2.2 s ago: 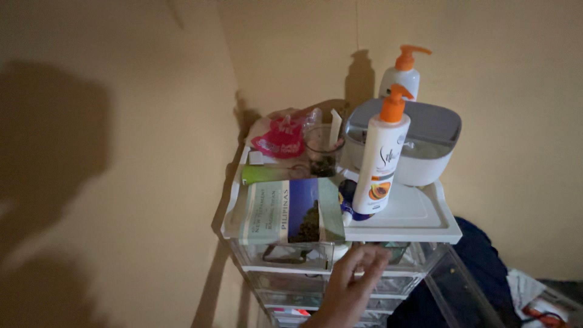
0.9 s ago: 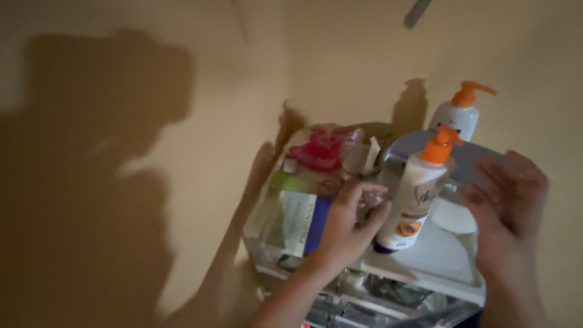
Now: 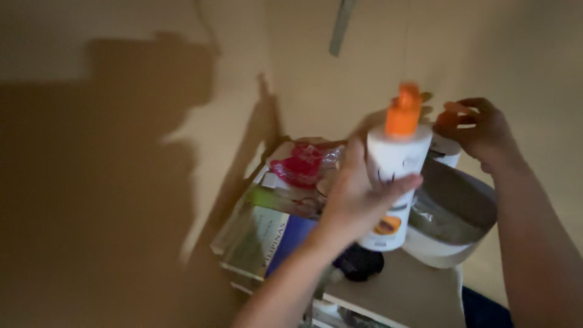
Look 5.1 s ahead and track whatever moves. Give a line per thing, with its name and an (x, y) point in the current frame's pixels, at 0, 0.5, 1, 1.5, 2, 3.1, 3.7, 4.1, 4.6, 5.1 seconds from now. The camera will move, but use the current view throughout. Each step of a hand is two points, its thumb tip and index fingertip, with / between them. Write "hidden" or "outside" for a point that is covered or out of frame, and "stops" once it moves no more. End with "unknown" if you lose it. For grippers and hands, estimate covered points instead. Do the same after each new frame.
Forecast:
tall white papaya lotion bottle with orange pump: (394, 178) (364, 74) (361, 105) (374, 129) (384, 131) stops
wide white lotion bottle with dark label and orange pump: (444, 148) (424, 150) (431, 136) stops
small crumpled white tissue: (424, 219) (424, 219) (424, 219) (424, 219) (424, 219) hidden hidden (431, 220) (455, 212) (447, 196)
left hand: (417, 179)/(384, 146) (386, 65)/(354, 33) (376, 100)/(355, 71) (386, 129)/(371, 104) (393, 140)/(381, 112) (392, 213)/(399, 200) (371, 208)/(377, 199) (379, 198)/(384, 191) (378, 187)/(381, 190) (384, 186)/(385, 174)
right hand: (442, 127)/(461, 106) (432, 135)/(439, 117) (431, 151)/(452, 122) (423, 147)/(437, 127) (423, 154)/(441, 124) (431, 243)/(415, 207) (426, 216)/(426, 210) (432, 223)/(431, 208) (450, 222)/(450, 205) (423, 190)/(428, 174)

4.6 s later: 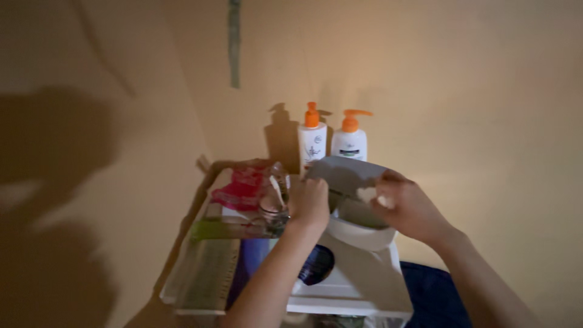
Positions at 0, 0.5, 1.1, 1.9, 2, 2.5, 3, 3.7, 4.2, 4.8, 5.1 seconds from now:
white organizer box with gray lid: (352, 202) (352, 202) (352, 202) (352, 202) (352, 202) (352, 202) (359, 203) (364, 205) (367, 202) (366, 202) (360, 203)
small crumpled white tissue: (374, 197) (367, 185) (359, 191) (374, 185) (388, 177) (450, 168) (443, 161) (443, 160) (430, 162) (433, 158) (428, 160)
metal cabinet hinge: hidden hidden (326, 200) (332, 188) (345, 177) (403, 157) (396, 150) (397, 149) (386, 149) (388, 156) hidden
left hand: (315, 193)/(319, 195) (317, 189)/(316, 179) (316, 224)/(318, 220) (319, 188)/(317, 181) (326, 177)/(323, 168) (371, 172)/(364, 168) (380, 191)/(372, 166) (365, 206)/(374, 168) (364, 198)/(368, 164) (365, 199)/(362, 162) (360, 180)/(353, 162)
right hand: (373, 206)/(370, 192) (348, 185)/(349, 171) (346, 202)/(335, 191) (357, 190)/(356, 180) (370, 181)/(369, 172) (426, 164)/(430, 163) (418, 153)/(416, 158) (419, 152)/(422, 157) (410, 157)/(415, 159) (411, 159)/(413, 157) (383, 193)/(380, 179)

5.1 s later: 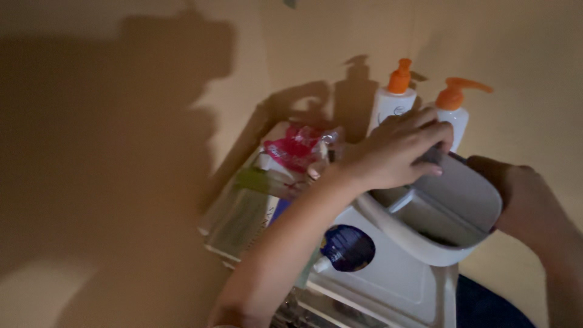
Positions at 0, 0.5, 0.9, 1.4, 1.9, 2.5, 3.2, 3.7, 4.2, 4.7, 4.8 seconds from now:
small crumpled white tissue: (553, 175) (538, 176) (519, 203) hidden hidden (353, 183) hidden hidden hidden hidden hidden
bunch of pencils and white nail file: (326, 164) (326, 164) (326, 164) (326, 164) (326, 164) (326, 164) (345, 155) (347, 159) (346, 154) stops
left hand: (441, 174)/(439, 150) (449, 170)/(456, 146) (458, 178)/(449, 157) (410, 263)/(399, 221) (311, 211)/(307, 209) (325, 191)/(311, 139) (318, 196)/(306, 142) (321, 192)/(305, 142) (323, 184)/(313, 156) (319, 173)/(317, 165) (319, 173)/(315, 164)
right hand: (464, 198)/(465, 180) (503, 168)/(507, 159) (487, 193)/(496, 183) (489, 185)/(480, 208) (385, 198)/(387, 229) (346, 193)/(350, 167) (344, 142)/(353, 151) (340, 156)/(354, 132) (349, 138)/(360, 129) (337, 147)/(349, 130) (339, 146)/(352, 131)

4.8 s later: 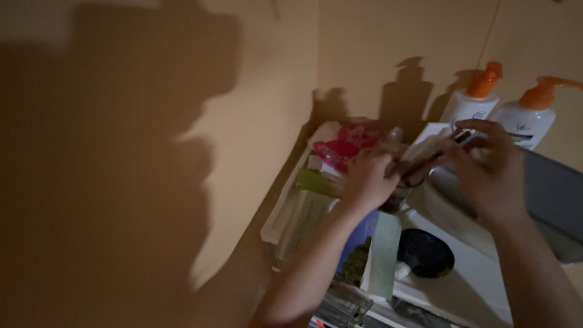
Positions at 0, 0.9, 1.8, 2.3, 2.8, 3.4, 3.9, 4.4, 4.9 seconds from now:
small crumpled white tissue: hidden (439, 188) outside hidden hidden hidden hidden hidden hidden
bunch of pencils and white nail file: (428, 152) (470, 144) stops
pink paper towel pack: (346, 145) (364, 144) (359, 141) (359, 141) (359, 141) (359, 141) (359, 141) (359, 141) (371, 143)
left hand: (400, 172)/(394, 162) (341, 134)/(343, 130) outside/(579, 302) unknown
right hand: (446, 144)/(459, 128) (415, 191)/(415, 178) outside unknown

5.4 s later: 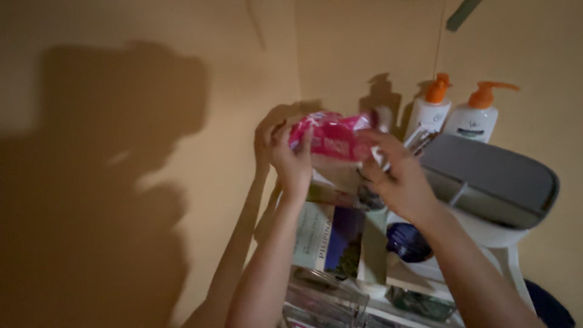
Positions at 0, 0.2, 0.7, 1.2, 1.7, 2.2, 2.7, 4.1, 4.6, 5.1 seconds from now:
pink paper towel pack: (333, 138) (334, 157) (359, 180) (390, 189) (371, 205) (376, 202) (366, 209) (384, 199) (331, 177) (325, 128)
white paper towel sheet: hidden hidden hidden hidden hidden hidden hidden hidden (516, 161) (553, 266)
left hand: (311, 130)/(300, 124) (324, 133)/(311, 127) (349, 142)/(338, 137) (352, 166)/(366, 161) (359, 190)/(371, 179) (375, 203)/(346, 160) (365, 210)/(337, 165) (363, 193)/(343, 173) (300, 179)/(275, 166) (308, 135)/(298, 117)
right hand: (368, 162)/(364, 133) (354, 158)/(347, 135) (377, 165)/(377, 148) (427, 164)/(427, 164) (394, 225)/(395, 216) (384, 214)/(378, 200) (382, 226)/(375, 216) (429, 186)/(422, 171) (573, 151)/(560, 146) outside/(576, 188)

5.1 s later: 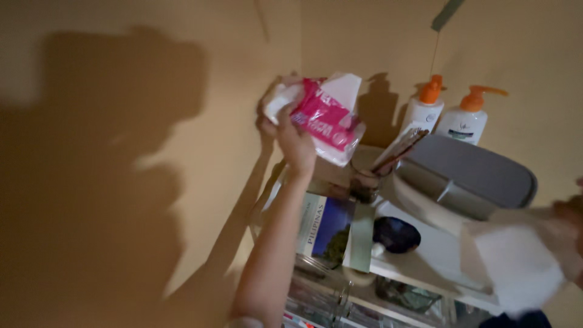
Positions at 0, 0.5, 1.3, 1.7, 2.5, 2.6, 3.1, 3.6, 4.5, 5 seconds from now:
pink paper towel pack: (319, 118) (335, 126) (392, 150) (377, 206) (381, 304) (387, 312) outside (295, 201) stops
white paper towel sheet: (515, 260) (546, 276) (420, 260) outside outside outside outside outside (510, 219) outside
left hand: (300, 121)/(292, 103) (325, 137)/(306, 113) (351, 180)/(318, 136) (339, 239)/(293, 188) outside/(340, 320) outside outside/(307, 323) (279, 203)/(266, 179) (459, 239)/(456, 213) (503, 257)/(497, 240)
right hand: (553, 195)/(543, 188) (565, 210)/(554, 202) (432, 194)/(446, 170) (419, 252)/(431, 235) outside outside outside outside (553, 240)/outside outside

